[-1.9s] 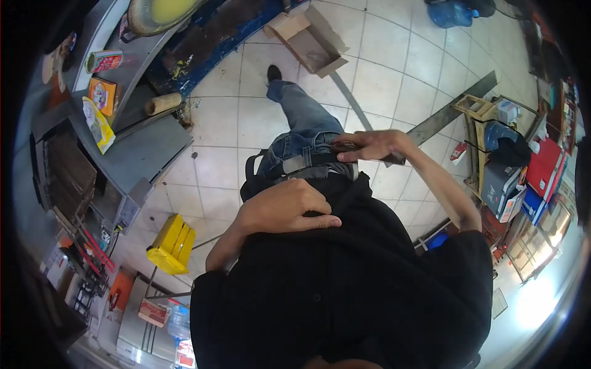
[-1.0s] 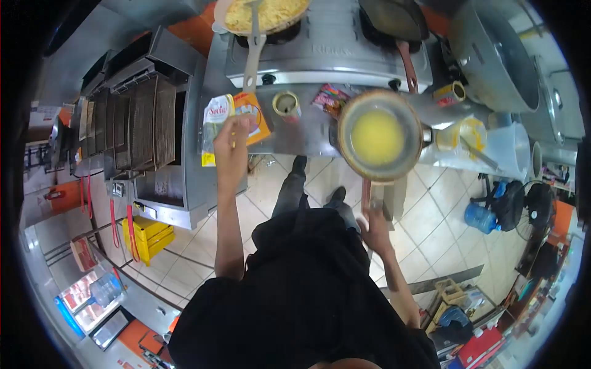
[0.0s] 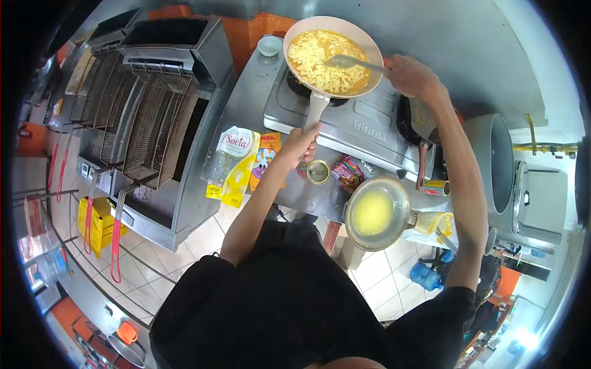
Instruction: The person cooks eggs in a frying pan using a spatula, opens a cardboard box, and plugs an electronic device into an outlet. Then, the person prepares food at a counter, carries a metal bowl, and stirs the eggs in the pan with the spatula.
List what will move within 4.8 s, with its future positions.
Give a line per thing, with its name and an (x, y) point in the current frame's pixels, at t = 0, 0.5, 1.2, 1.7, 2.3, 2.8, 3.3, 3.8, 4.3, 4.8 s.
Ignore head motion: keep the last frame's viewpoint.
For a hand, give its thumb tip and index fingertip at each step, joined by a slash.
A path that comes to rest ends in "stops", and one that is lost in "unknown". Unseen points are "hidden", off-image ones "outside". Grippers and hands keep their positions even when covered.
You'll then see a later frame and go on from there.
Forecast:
gray slotted spatula: (358, 64) (351, 76) (383, 44) (359, 41) (356, 73) (377, 83) (359, 67) (392, 75) (389, 70) (367, 47)
beige frying pan with eggs: (332, 59) (338, 58) (337, 54) (338, 52) (338, 54) (337, 53) (338, 56) (347, 55) (375, 80) (376, 76)
left hand: (322, 126)/(314, 139) (322, 125)/(315, 139) (311, 121)/(301, 134) (311, 121)/(302, 134) (311, 121)/(301, 134) (310, 121)/(301, 134) (310, 122)/(301, 135) (309, 125)/(302, 137) (314, 123)/(307, 134) (315, 123)/(304, 135)
right hand: (391, 70)/(391, 71) (358, 95)/(359, 100) (405, 54)/(408, 57) (370, 50)/(374, 50) (380, 82)/(381, 83) (407, 89)/(408, 90) (373, 89)/(372, 91) (412, 79)/(410, 79) (393, 87)/(391, 84) (375, 56)/(374, 55)

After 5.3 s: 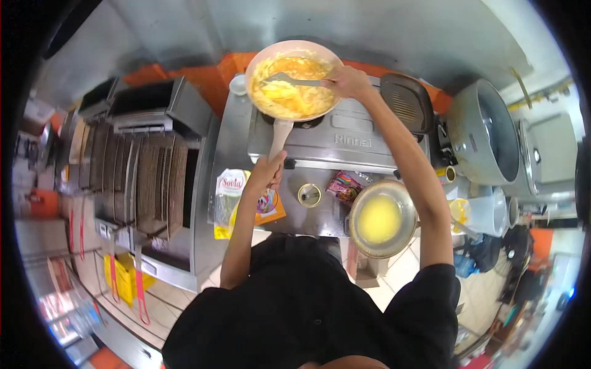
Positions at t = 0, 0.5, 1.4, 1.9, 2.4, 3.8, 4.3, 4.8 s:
gray slotted spatula: (301, 82) (324, 103) (338, 96) (282, 94) (284, 107) (305, 84) (329, 72) (323, 98)
beige frying pan with eggs: (295, 82) (295, 82) (305, 87) (296, 87) (299, 85) (308, 86) (289, 86) (284, 87)
right hand: (325, 83)/(329, 86) (354, 102)/(357, 101) (361, 101)/(362, 98) (299, 108)/(301, 103) (296, 117)/(297, 116) (315, 81)/(317, 75) (344, 70)/(344, 68) (336, 96)/(344, 98)

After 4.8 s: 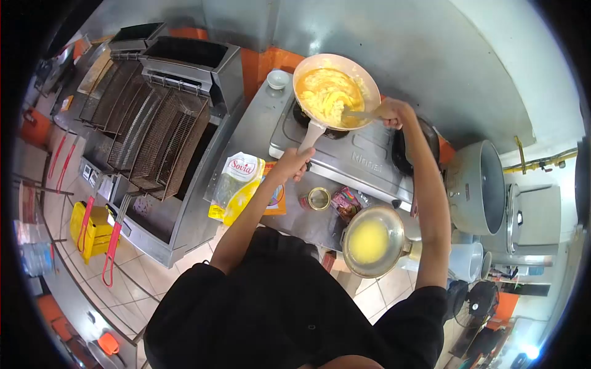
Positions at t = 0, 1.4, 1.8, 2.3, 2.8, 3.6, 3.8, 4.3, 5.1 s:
gray slotted spatula: (364, 114) (362, 98) (346, 101) (358, 104) (349, 123) (346, 121) (362, 107) (378, 86) (380, 108)
beige frying pan with eggs: (336, 92) (341, 94) (331, 92) (339, 95) (343, 96) (347, 98) stops
right hand: (375, 117)/(381, 120) (378, 114)/(378, 117) (364, 114)/(363, 113) (377, 125)/(378, 126) (367, 143)/(366, 142) (356, 138)/(356, 141) (369, 129)/(369, 130) (383, 102)/(382, 103) (403, 113)/(402, 114)

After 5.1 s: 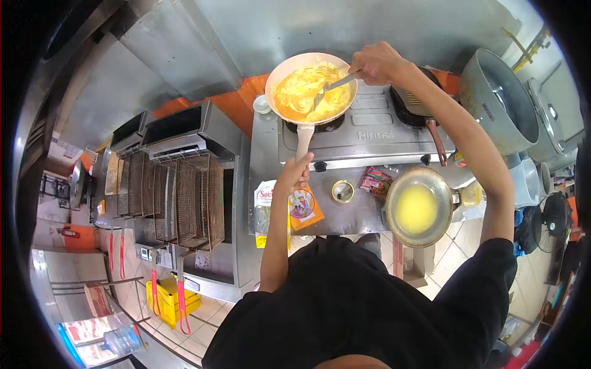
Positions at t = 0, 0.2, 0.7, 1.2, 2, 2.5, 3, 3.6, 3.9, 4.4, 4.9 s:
gray slotted spatula: (338, 84) (330, 107) (331, 79) (335, 68) (305, 75) (336, 78) (328, 85) (341, 83) (349, 86) (315, 66) (328, 84)
right hand: (361, 75)/(362, 77) (345, 105)/(348, 105) (353, 71)/(353, 69) (352, 71)/(349, 71) (325, 75)/(328, 74) (353, 66)/(353, 62) (348, 91)/(349, 92) (349, 71)/(350, 68) (358, 67)/(357, 65) (343, 65)/(340, 63) (351, 63)/(343, 59)

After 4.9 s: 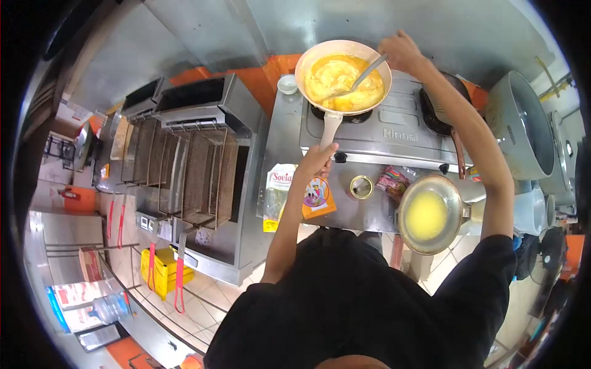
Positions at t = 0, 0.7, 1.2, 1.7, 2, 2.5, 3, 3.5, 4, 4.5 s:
gray slotted spatula: (364, 76) (336, 63) (369, 70) (354, 79) (367, 78) (376, 70) (380, 80) (380, 61) (339, 70) (371, 68)
right hand: (391, 58)/(384, 53) (362, 69)/(362, 67) (387, 64)/(404, 66) (369, 83)/(379, 80) (389, 73)/(399, 72) (395, 69)/(404, 65) (396, 87)/(399, 85) (399, 59)/(398, 58) (367, 63)/(356, 58) (400, 61)/(394, 54)

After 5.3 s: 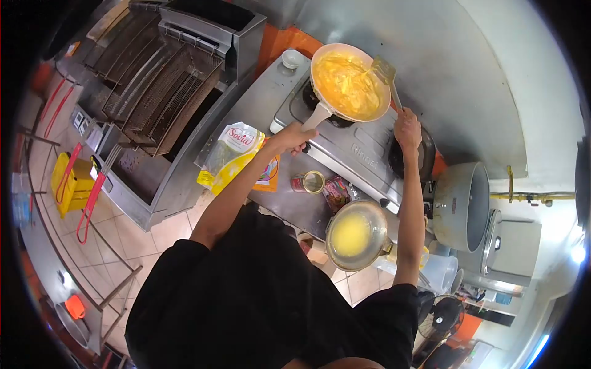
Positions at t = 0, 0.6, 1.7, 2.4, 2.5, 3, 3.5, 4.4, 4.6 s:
gray slotted spatula: (393, 90) (373, 109) (392, 208) hidden hidden hidden hidden hidden hidden
open cardboard box: (319, 257) (319, 257) (319, 257) (319, 257) (319, 257) (320, 294) (382, 352) outside outside
left hand: (317, 135)/(308, 141) (323, 135)/(309, 142) (310, 139)/(296, 130) (291, 291)/(281, 294) (292, 280)/(283, 281) (313, 284)/(312, 280) (383, 347)/(384, 342) outside outside
right hand: (401, 109)/(402, 108) (371, 139)/(374, 135) (376, 220)/(380, 221) (300, 307)/(297, 310) (304, 298)/(300, 305) (319, 314)/(317, 312) outside/(364, 368) outside outside

